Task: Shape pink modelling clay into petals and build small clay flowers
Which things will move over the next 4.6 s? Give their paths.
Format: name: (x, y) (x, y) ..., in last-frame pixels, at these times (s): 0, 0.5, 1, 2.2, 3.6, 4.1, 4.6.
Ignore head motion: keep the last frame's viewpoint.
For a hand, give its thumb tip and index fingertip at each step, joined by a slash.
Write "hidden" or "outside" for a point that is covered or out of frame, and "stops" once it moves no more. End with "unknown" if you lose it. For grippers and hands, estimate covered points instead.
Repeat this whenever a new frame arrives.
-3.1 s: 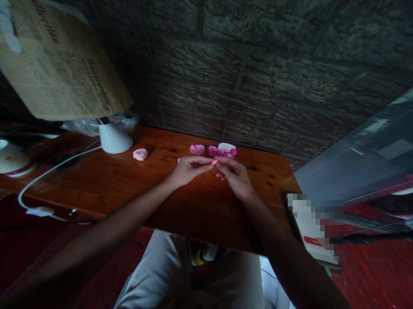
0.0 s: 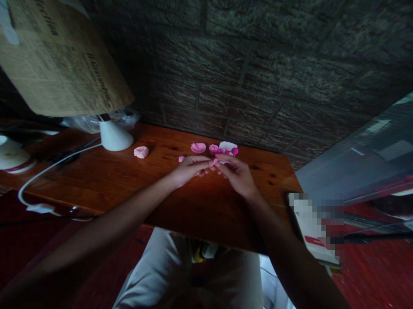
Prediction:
right hand: (215, 164)/(213, 158) (215, 164)/(212, 158) (219, 172)/(215, 171) (213, 168)/(212, 164) (216, 165)/(210, 164) (214, 168)/(209, 169) (219, 165)/(214, 166)

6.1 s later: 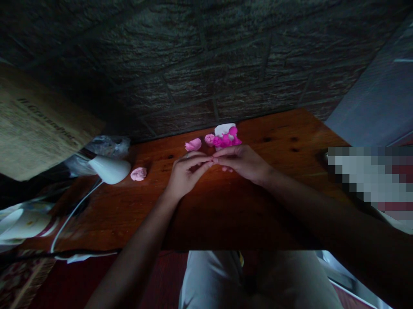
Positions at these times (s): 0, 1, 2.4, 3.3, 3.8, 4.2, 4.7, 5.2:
small pink clay flower bud: (213, 160) (207, 163) (209, 162) (204, 157) (206, 156) (202, 154) stops
left hand: (213, 164)/(215, 162) (181, 162)/(183, 164) (212, 165)/(216, 164) (204, 153)/(208, 156) (207, 155)/(210, 155) (203, 153)/(206, 153) stops
right hand: (212, 161)/(210, 162) (213, 167)/(209, 172) (210, 158)/(211, 161) (212, 152)/(214, 154) (215, 149)/(216, 147) (215, 152)/(214, 150) (213, 156)/(214, 153) (210, 159)/(222, 155)

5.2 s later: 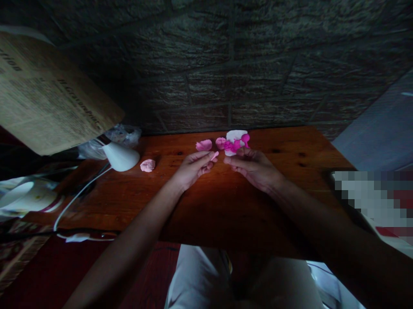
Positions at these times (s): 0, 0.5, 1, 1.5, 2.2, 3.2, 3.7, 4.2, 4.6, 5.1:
right hand: (225, 161)/(235, 159) (224, 161)/(230, 159) (228, 160)/(226, 154) (226, 161)/(226, 153) (225, 163)/(225, 156) (221, 164)/(223, 161) (221, 163)/(222, 166) stops

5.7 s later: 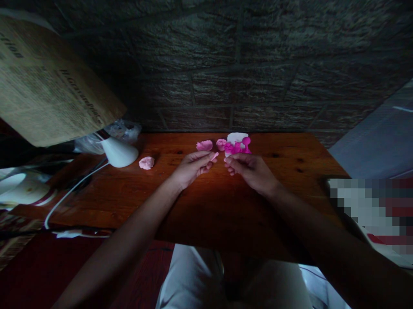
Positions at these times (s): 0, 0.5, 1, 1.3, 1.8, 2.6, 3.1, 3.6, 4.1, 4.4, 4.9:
tiny pink clay petal: (226, 160) (228, 159) (226, 160) (225, 163) (225, 163) (227, 161) (225, 162) (227, 162) (224, 163) (222, 168) (222, 166)
right hand: (224, 160)/(224, 166) (226, 161)/(230, 157) (225, 162)/(222, 159) (223, 165)/(221, 165) (222, 166)/(224, 160) (224, 164)/(226, 155) (225, 163)/(224, 158) (226, 162)/(230, 157) (222, 166)/(221, 162) (221, 170)/(219, 169) (220, 169)/(218, 167)

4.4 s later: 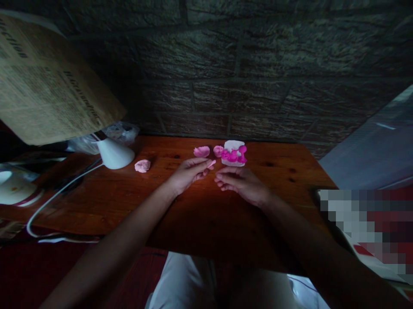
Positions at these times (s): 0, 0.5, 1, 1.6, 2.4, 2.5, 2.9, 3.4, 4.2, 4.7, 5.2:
small pink clay flower bud: (212, 163) (212, 163) (212, 163) (212, 164) (212, 164) (213, 164) (215, 168) stops
right hand: (217, 177)/(216, 175) (216, 175)/(215, 173) (217, 174)/(217, 175) (216, 176)/(213, 173) (218, 172)/(220, 168) (218, 173)/(219, 170) (219, 170)/(219, 166) stops

